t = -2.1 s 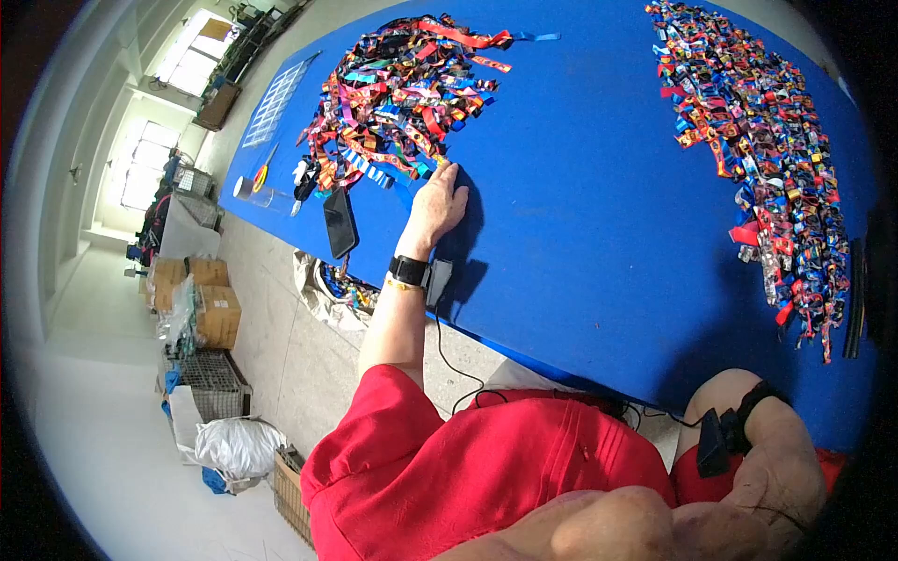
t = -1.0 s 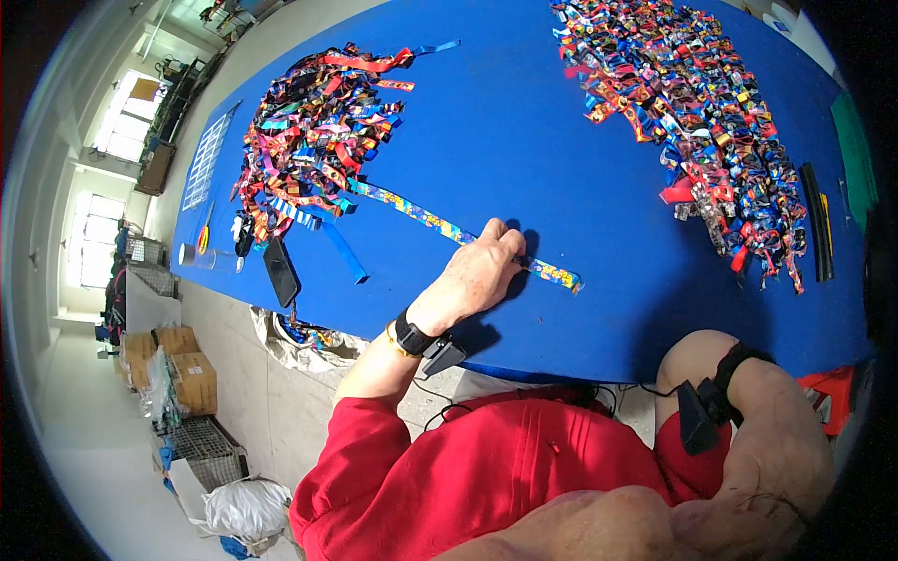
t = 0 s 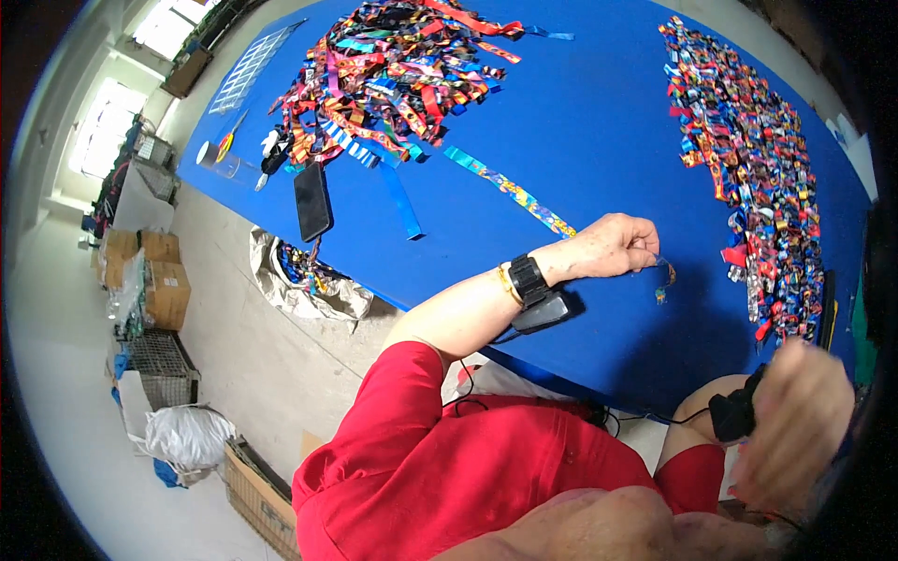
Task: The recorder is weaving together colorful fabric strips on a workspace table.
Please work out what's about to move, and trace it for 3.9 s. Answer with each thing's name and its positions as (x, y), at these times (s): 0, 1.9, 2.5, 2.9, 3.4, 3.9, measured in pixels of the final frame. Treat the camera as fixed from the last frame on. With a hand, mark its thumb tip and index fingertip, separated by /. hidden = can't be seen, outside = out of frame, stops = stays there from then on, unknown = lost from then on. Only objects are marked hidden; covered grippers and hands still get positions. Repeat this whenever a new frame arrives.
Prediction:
teal, blue and yellow patterned fabric strip: (558, 226) (652, 242) (642, 243) (648, 230) (665, 223) (648, 228)
left hand: (652, 264)/(650, 260) (639, 241)/(638, 238) (637, 238)/(635, 238) (634, 221)/(635, 211) (641, 232)/(646, 204) (640, 208)/(642, 207)
right hand: (768, 517)/(752, 504) (668, 251)/(669, 249) (653, 256)/(651, 251) (665, 242)/(660, 239) (684, 233)/(671, 227) (669, 244)/(658, 234)

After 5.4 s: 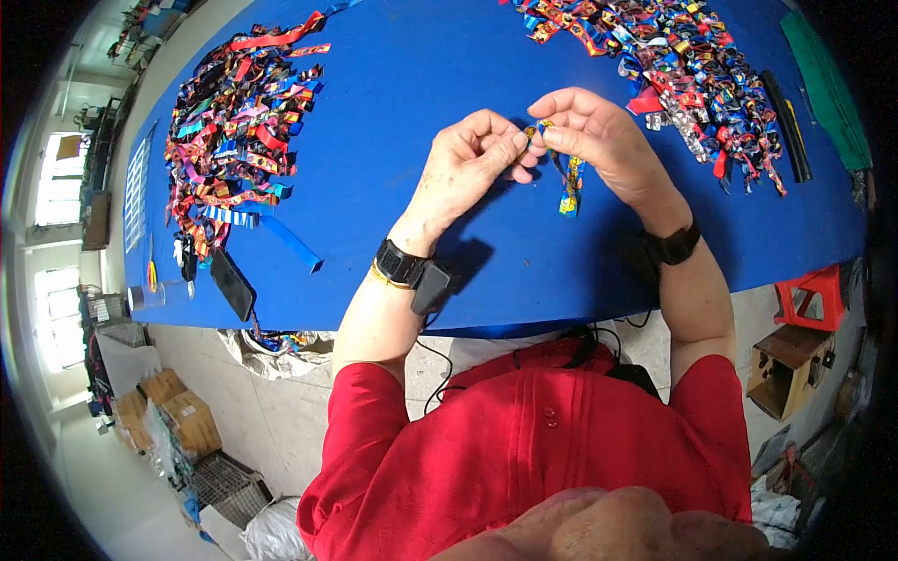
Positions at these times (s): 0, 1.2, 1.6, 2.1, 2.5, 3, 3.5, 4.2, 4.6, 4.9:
teal, blue and yellow patterned fabric strip: (550, 146) (544, 151) (546, 171) (543, 176) (551, 181) (519, 162) (507, 134) (509, 126) (515, 147) (525, 156)
left hand: (520, 138)/(526, 136) (523, 142)/(521, 140) (524, 154)/(528, 148) (529, 157)/(527, 154) (533, 165)/(527, 161) (513, 137)/(510, 137) (482, 116)/(482, 111) (465, 111)/(473, 103) (480, 129)/(489, 122) (485, 129)/(494, 130)
right hand: (547, 134)/(533, 116) (537, 145)/(532, 120) (539, 145)/(533, 125) (537, 147)/(534, 121) (538, 148)/(535, 141) (532, 150)/(525, 133) (528, 180)/(532, 167) (548, 131)/(537, 108) (549, 120)/(537, 113) (548, 116)/(537, 113)

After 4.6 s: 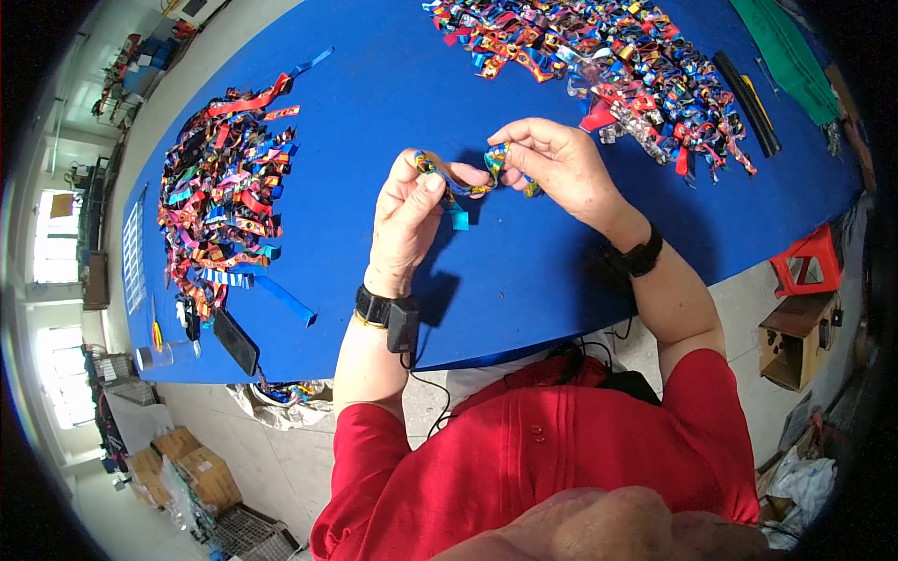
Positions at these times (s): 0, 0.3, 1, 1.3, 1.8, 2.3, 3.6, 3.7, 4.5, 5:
teal, blue and yellow patterned fabric strip: (473, 188) (483, 195) (476, 202) (496, 199) (489, 208) (484, 185) (495, 191) (497, 191) (488, 188) (484, 195)
left hand: (436, 179)/(444, 170) (440, 178)/(450, 177) (433, 172)/(441, 163) (447, 186)/(453, 179) (463, 185)/(465, 180) (443, 159)/(450, 157) (483, 180)/(488, 196) (483, 183)/(486, 197) (471, 184)/(476, 182) (476, 186)/(474, 183)
right hand: (503, 155)/(492, 151) (502, 152)/(491, 151) (513, 146)/(498, 135) (512, 148)/(497, 137) (508, 161)/(492, 146) (518, 143)/(514, 110) (496, 171)/(493, 165) (496, 171)/(493, 166) (505, 163)/(498, 131) (495, 185)/(486, 153)

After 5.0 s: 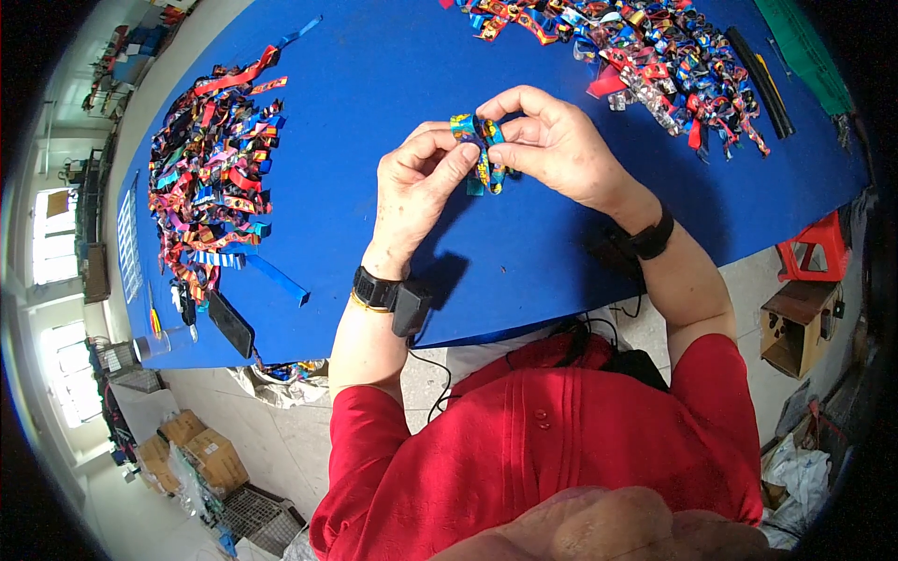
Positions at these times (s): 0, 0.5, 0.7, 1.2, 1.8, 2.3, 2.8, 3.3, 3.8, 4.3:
teal, blue and yellow patterned fabric strip: (484, 163) (484, 160) (480, 162) (485, 165) (487, 167) (486, 167) (484, 144) (474, 151) (482, 162) (489, 159)
left hand: (475, 153)/(473, 151) (470, 153)/(468, 150) (467, 152)/(465, 151) (473, 156)/(471, 157) (475, 160)/(472, 158) (473, 153)/(473, 150) (439, 128)/(448, 127) (438, 139)/(448, 119) (454, 137)/(457, 119) (451, 137)/(449, 117)
right hand: (495, 152)/(486, 118) (493, 146)/(488, 125) (498, 144)/(488, 135) (499, 136)/(481, 127) (494, 145)/(486, 146) (496, 148)/(487, 142) (512, 110)/(501, 101) (505, 125)/(493, 122) (511, 122)/(508, 93) (504, 125)/(506, 106)

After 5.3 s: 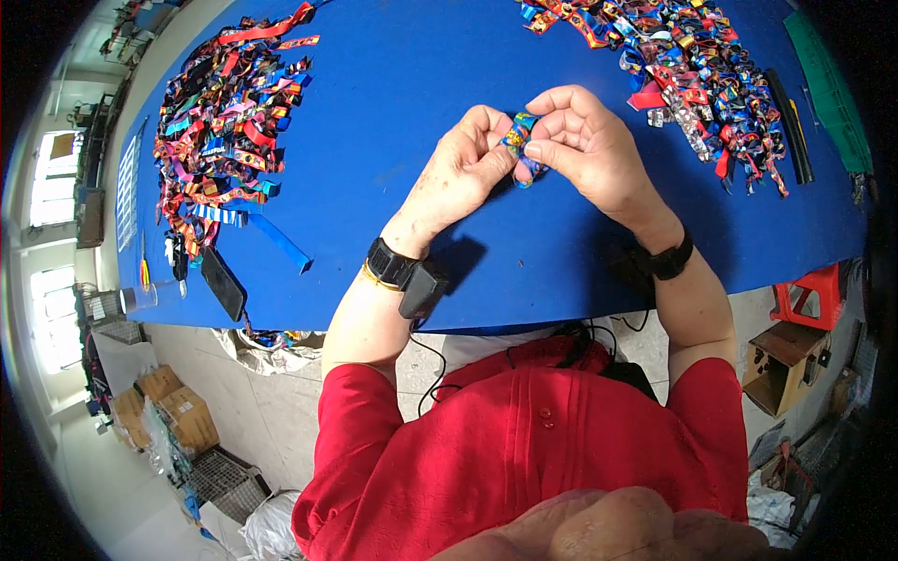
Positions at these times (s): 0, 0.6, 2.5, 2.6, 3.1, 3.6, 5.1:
teal, blue and yellow patterned fabric strip: (521, 142) (528, 151) (528, 152) (528, 153) (528, 144) (530, 149) (542, 162)
left hand: (521, 149)/(518, 135) (529, 152)/(522, 145) (527, 173)/(505, 155) (530, 173)/(505, 156) (521, 155)/(501, 146) (514, 156)/(504, 151) (525, 180)/(524, 179)
right hand: (532, 143)/(534, 112) (543, 124)/(543, 118) (548, 163)/(529, 135) (546, 161)/(532, 135) (536, 160)/(536, 138) (547, 117)/(529, 134) (549, 137)/(542, 141)

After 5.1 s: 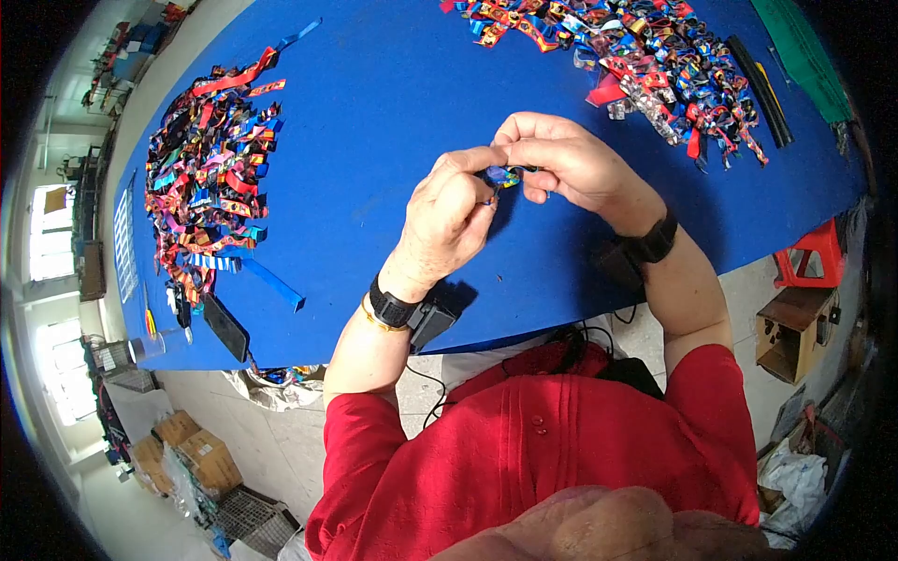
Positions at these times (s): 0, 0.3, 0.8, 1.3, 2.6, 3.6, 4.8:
teal, blue and yellow patterned fabric strip: (502, 177) (511, 180) (501, 154) (503, 144) (490, 156) (495, 172) (485, 140)
left hand: (489, 197)/(486, 197) (493, 202)/(488, 204) (483, 193)/(482, 193) (481, 178)/(475, 177) (485, 163)/(478, 143) (493, 178)/(489, 172) (452, 143)/(458, 143)
right hand: (506, 150)/(500, 155) (505, 144)/(501, 157) (504, 126)/(508, 135) (511, 112)/(515, 118) (499, 138)/(493, 119) (506, 135)/(499, 115) (504, 124)/(506, 122)

